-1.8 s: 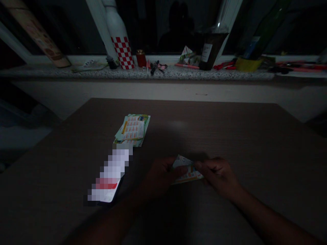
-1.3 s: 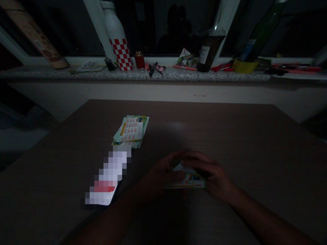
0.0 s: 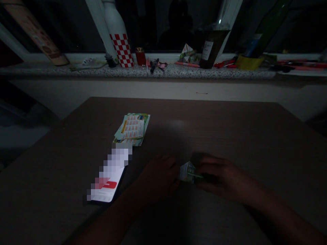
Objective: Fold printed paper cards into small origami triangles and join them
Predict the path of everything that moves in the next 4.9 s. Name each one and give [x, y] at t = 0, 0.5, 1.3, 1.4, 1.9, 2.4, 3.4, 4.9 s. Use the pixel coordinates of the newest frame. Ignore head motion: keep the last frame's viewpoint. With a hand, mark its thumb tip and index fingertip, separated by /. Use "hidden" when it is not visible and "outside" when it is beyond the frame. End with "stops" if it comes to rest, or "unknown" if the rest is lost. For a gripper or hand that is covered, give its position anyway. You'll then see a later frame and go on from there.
folded printed paper card: [187, 173] [186, 169] [189, 169] [189, 168] [188, 168] [192, 167] [190, 163] [189, 173]
left hand: [178, 179]/[179, 175] [180, 179]/[181, 179] [182, 170]/[183, 171] [182, 170]/[183, 170] [182, 170]/[184, 169] [181, 163]/[181, 161] [186, 164]/[187, 166] [170, 152]/[170, 160]
right hand: [199, 184]/[196, 181] [197, 181]/[189, 185] [195, 171]/[182, 164] [194, 170]/[181, 163] [196, 170]/[183, 160] [192, 164]/[193, 155] [192, 164]/[198, 155] [186, 177]/[189, 186]

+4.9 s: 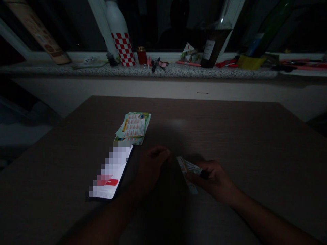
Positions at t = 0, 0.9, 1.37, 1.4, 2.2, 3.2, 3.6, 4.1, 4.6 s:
folded printed paper card: [189, 171] [190, 169] [191, 168] [191, 168] [191, 164] [198, 156] [194, 158] [195, 157] [197, 155]
left hand: [170, 151]/[170, 159] [184, 166]/[186, 169] [185, 166]/[186, 168] [185, 167]/[185, 169] [189, 170]/[190, 172] [188, 167]/[191, 168] [190, 171]/[195, 172] [190, 178]/[193, 172] [190, 167]/[187, 164]
right hand: [186, 175]/[189, 184] [188, 173]/[191, 181] [188, 170]/[192, 178] [188, 170]/[192, 178] [189, 165]/[191, 171] [195, 157]/[193, 160] [192, 161]/[192, 166] [194, 159]/[192, 162] [194, 156]/[193, 159]

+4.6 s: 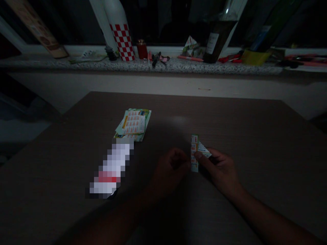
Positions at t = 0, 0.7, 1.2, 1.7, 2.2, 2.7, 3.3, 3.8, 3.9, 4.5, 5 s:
folded printed paper card: [198, 152] [189, 155] [200, 149] [203, 152] [204, 153] [205, 154] [203, 155] [204, 155] [201, 154] [194, 150] [198, 150]
left hand: [191, 165]/[188, 162] [186, 161]/[188, 158] [186, 155]/[190, 162] [189, 157]/[191, 164] [189, 156]/[191, 167] [189, 160]/[190, 164] [190, 163]/[190, 170] [190, 164]/[190, 171] [190, 165]/[189, 172] [189, 163]/[186, 169] [191, 167]/[189, 171]
right hand: [195, 153]/[194, 157] [195, 160]/[188, 157] [196, 155]/[200, 163] [192, 159]/[195, 165] [193, 160]/[198, 167] [192, 160]/[198, 169] [192, 164]/[198, 169] [190, 163]/[198, 170] [190, 163]/[197, 172] [188, 170]/[188, 176] [194, 169]/[196, 175]

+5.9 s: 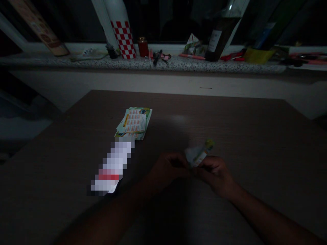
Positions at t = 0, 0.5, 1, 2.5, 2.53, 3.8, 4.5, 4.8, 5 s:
folded printed paper card: [197, 154] [193, 159] [192, 160] [188, 169] [188, 169] [180, 158] [178, 157] [178, 159] [182, 164]
left hand: [193, 177]/[189, 170] [192, 164]/[187, 154] [190, 165]/[191, 163] [192, 173]/[196, 174] [192, 173]/[196, 173] [190, 159]/[190, 172] [190, 160]/[187, 168] [191, 162]/[187, 173] [193, 169]/[190, 175]
right hand: [193, 170]/[193, 176] [189, 177]/[194, 185] [207, 163]/[205, 157] [204, 171]/[197, 169] [203, 170]/[197, 168] [196, 165]/[193, 160] [200, 169]/[191, 169] [202, 164]/[201, 165] [199, 162]/[202, 174]

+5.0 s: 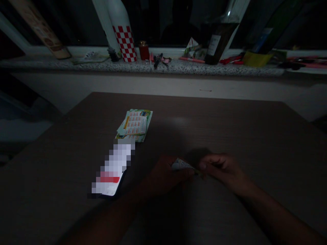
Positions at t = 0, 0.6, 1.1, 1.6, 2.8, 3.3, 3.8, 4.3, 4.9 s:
folded printed paper card: [182, 166] [183, 166] [184, 170] [184, 162] [183, 159] [182, 154] [184, 150] [188, 151] [189, 158]
left hand: [194, 171]/[191, 178] [195, 173]/[191, 177] [195, 169]/[193, 180] [192, 162]/[191, 173] [187, 157]/[189, 166] [186, 156]/[185, 153] [178, 150]/[176, 146] [181, 156]/[179, 151] [183, 159]/[185, 155]
right hand: [200, 164]/[203, 176] [195, 172]/[201, 187] [195, 177]/[206, 191] [196, 167]/[202, 179] [200, 161]/[196, 162] [201, 162]/[195, 159] [202, 159]/[198, 157] [203, 156]/[201, 156] [202, 161]/[198, 158]

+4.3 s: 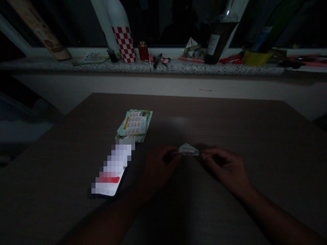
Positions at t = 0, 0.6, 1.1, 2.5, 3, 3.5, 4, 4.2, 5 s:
folded printed paper card: [188, 150] [189, 158] [187, 160] [201, 172] [194, 158] [192, 157] [189, 156] [189, 155] [189, 164]
left hand: [181, 155]/[179, 151] [183, 159]/[184, 154] [186, 164]/[186, 154] [189, 180]/[200, 175] [189, 169]/[196, 165] [185, 158]/[189, 160] [184, 154]/[180, 154] [183, 154]/[178, 151] [186, 159]/[189, 161]
right hand: [203, 156]/[201, 156] [201, 161]/[198, 158] [199, 166]/[193, 161] [205, 163]/[205, 165] [205, 169]/[201, 165] [200, 160]/[198, 160] [196, 154]/[195, 156] [197, 154]/[200, 156] [200, 163]/[200, 161]

